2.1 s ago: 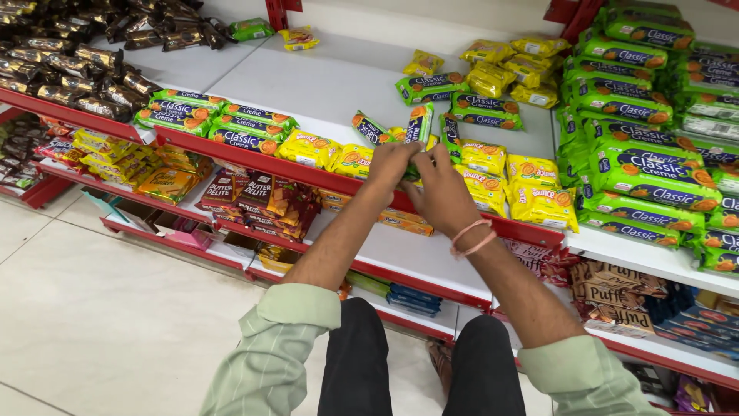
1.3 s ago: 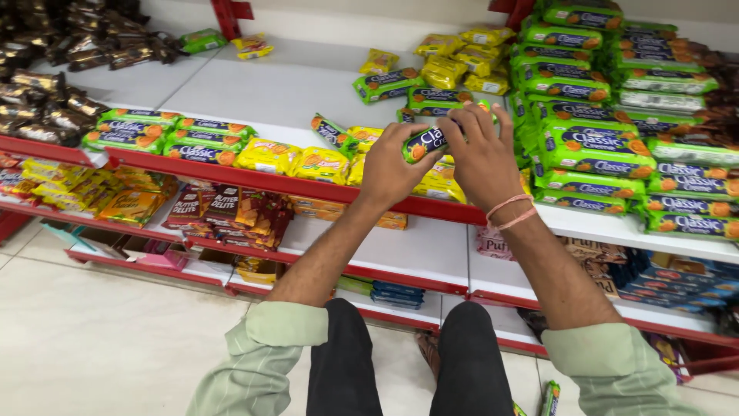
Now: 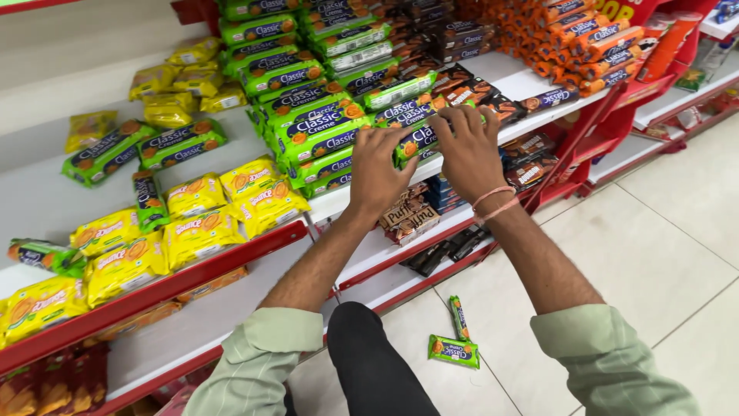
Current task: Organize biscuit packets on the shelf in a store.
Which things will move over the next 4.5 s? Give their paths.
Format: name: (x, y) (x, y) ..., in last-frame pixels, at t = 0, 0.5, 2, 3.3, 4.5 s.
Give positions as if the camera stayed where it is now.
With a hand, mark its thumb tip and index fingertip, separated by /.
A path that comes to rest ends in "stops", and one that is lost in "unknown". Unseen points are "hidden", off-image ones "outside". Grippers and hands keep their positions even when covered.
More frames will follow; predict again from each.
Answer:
green Classic Creme biscuit packet: (47, 257) (47, 257) (47, 257) (47, 257) (20, 258)
left hand: (416, 159)/(410, 128) (413, 162)/(407, 132) (367, 161)/(360, 137) outside (22, 266)/(42, 290)
right hand: (439, 143)/(432, 118) (434, 146)/(430, 124) (373, 157)/(366, 120) (1, 322)/outside (0, 332)/outside

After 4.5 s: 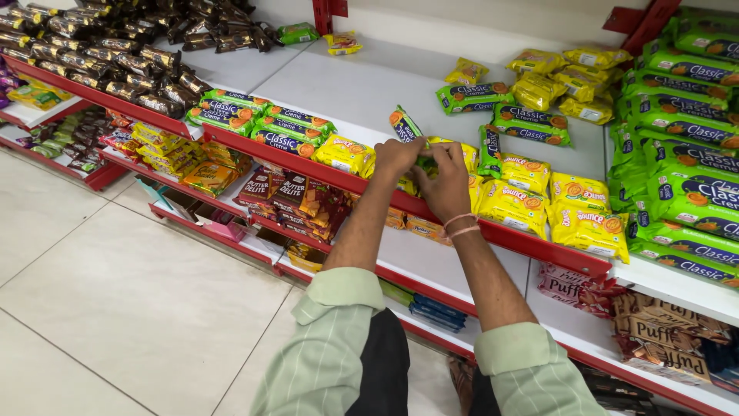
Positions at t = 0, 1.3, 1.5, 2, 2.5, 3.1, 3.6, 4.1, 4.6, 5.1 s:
green Classic Creme biscuit packet: (409, 131) (524, 151) (574, 159) outside outside outside outside outside stops
left hand: (424, 137)/(407, 157) (522, 172)/(517, 139) (565, 179)/(564, 143) outside outside outside outside outside (665, 190)/(687, 149) (486, 163)/(488, 139)
right hand: (413, 169)/(424, 153) (542, 161)/(538, 139) (591, 172)/(591, 144) outside outside outside outside outside (694, 194)/(715, 148) (496, 171)/(499, 136)

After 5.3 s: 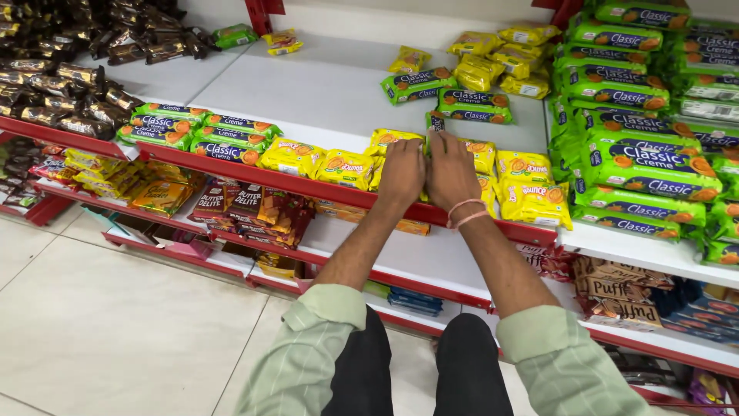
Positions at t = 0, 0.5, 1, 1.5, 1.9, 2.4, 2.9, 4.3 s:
green Classic Creme biscuit packet: (435, 129) (432, 133) (423, 131) (436, 133) (439, 144) (469, 139) (636, 156) outside
left hand: (420, 153)/(419, 142) (419, 158)/(416, 148) (411, 139)/(408, 137) (429, 147)/(418, 148) (436, 158)/(424, 146) (467, 155)/(455, 131) (614, 182)/(622, 143) outside
right hand: (428, 162)/(432, 132) (423, 160)/(422, 148) (421, 168)/(419, 155) (409, 188)/(406, 179) (438, 171)/(439, 137) (475, 156)/(470, 128) (641, 174)/(648, 138) outside

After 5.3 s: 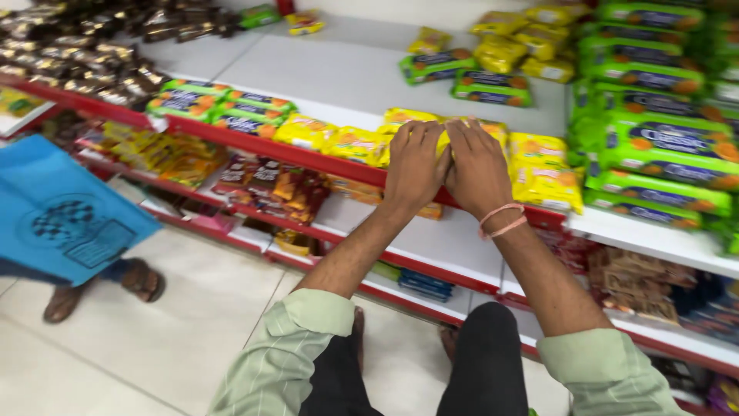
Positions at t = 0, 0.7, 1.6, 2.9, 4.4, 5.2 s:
yellow Bounce biscuit packet: (410, 121) (410, 121) (410, 121) (420, 108) (424, 135) (418, 149)
yellow Bounce biscuit packet: (487, 134) (487, 134) (487, 134) (468, 121) (478, 141) (470, 156)
left hand: (449, 151)/(442, 125) (374, 143)/(363, 124) (379, 130)/(365, 120) (407, 118)/(421, 100) (415, 154)/(423, 134) (439, 136)/(438, 115)
right hand: (454, 158)/(449, 124) (380, 152)/(389, 128) (386, 136)/(394, 127) (464, 143)/(471, 118) (484, 165)/(483, 138) (459, 146)/(466, 122)

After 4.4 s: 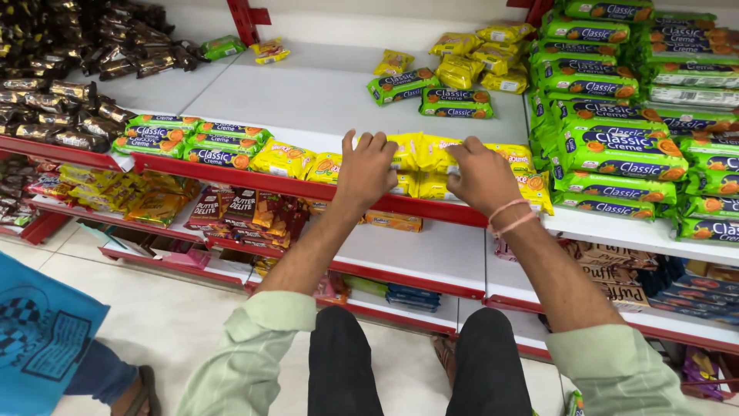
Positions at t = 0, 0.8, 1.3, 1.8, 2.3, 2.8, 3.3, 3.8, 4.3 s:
yellow Bounce biscuit packet: (394, 151) (389, 166) stops
yellow Bounce biscuit packet: (446, 154) (439, 168) (443, 162) (441, 161) (439, 164) (443, 164) (444, 168) stops
yellow Bounce biscuit packet: (509, 157) (509, 157) (509, 157) (509, 157) (509, 157) (505, 158) (504, 159) (512, 112) (528, 163)
left hand: (387, 170)/(393, 150) (408, 151)/(405, 131) (410, 154)/(408, 140) (410, 154)/(408, 138) (432, 149)/(423, 124) (484, 155)/(480, 140) (491, 162)/(481, 154) (488, 144)/(487, 123) (509, 154)/(508, 135)
right hand: (453, 176)/(449, 150) (428, 159)/(432, 137) (427, 159)/(433, 153) (425, 160)/(432, 151) (438, 154)/(437, 132) (491, 167)/(512, 148) (494, 172)/(508, 146) (499, 128)/(521, 99) (508, 172)/(536, 150)

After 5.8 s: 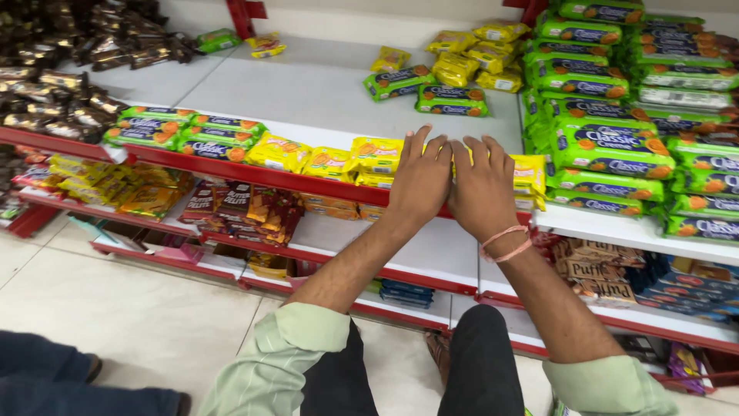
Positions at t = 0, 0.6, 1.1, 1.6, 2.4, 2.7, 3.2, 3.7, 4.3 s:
green Classic Creme biscuit packet: (212, 149) (212, 149) (212, 149) (212, 149) (229, 143) (234, 142) (238, 142) (247, 132) (394, 100)
left hand: (445, 170)/(448, 144) (343, 175)/(339, 151) (337, 179)/(332, 156) (276, 191)/(270, 169) (224, 160)/(225, 143) (229, 159)/(231, 141) (222, 148)/(225, 134) (239, 148)/(231, 118) (381, 115)/(383, 82)
right hand: (457, 184)/(454, 143) (353, 183)/(342, 149) (347, 187)/(336, 156) (289, 197)/(274, 168) (249, 164)/(244, 147) (253, 167)/(248, 146) (243, 165)/(234, 139) (251, 140)/(249, 120) (394, 115)/(388, 83)

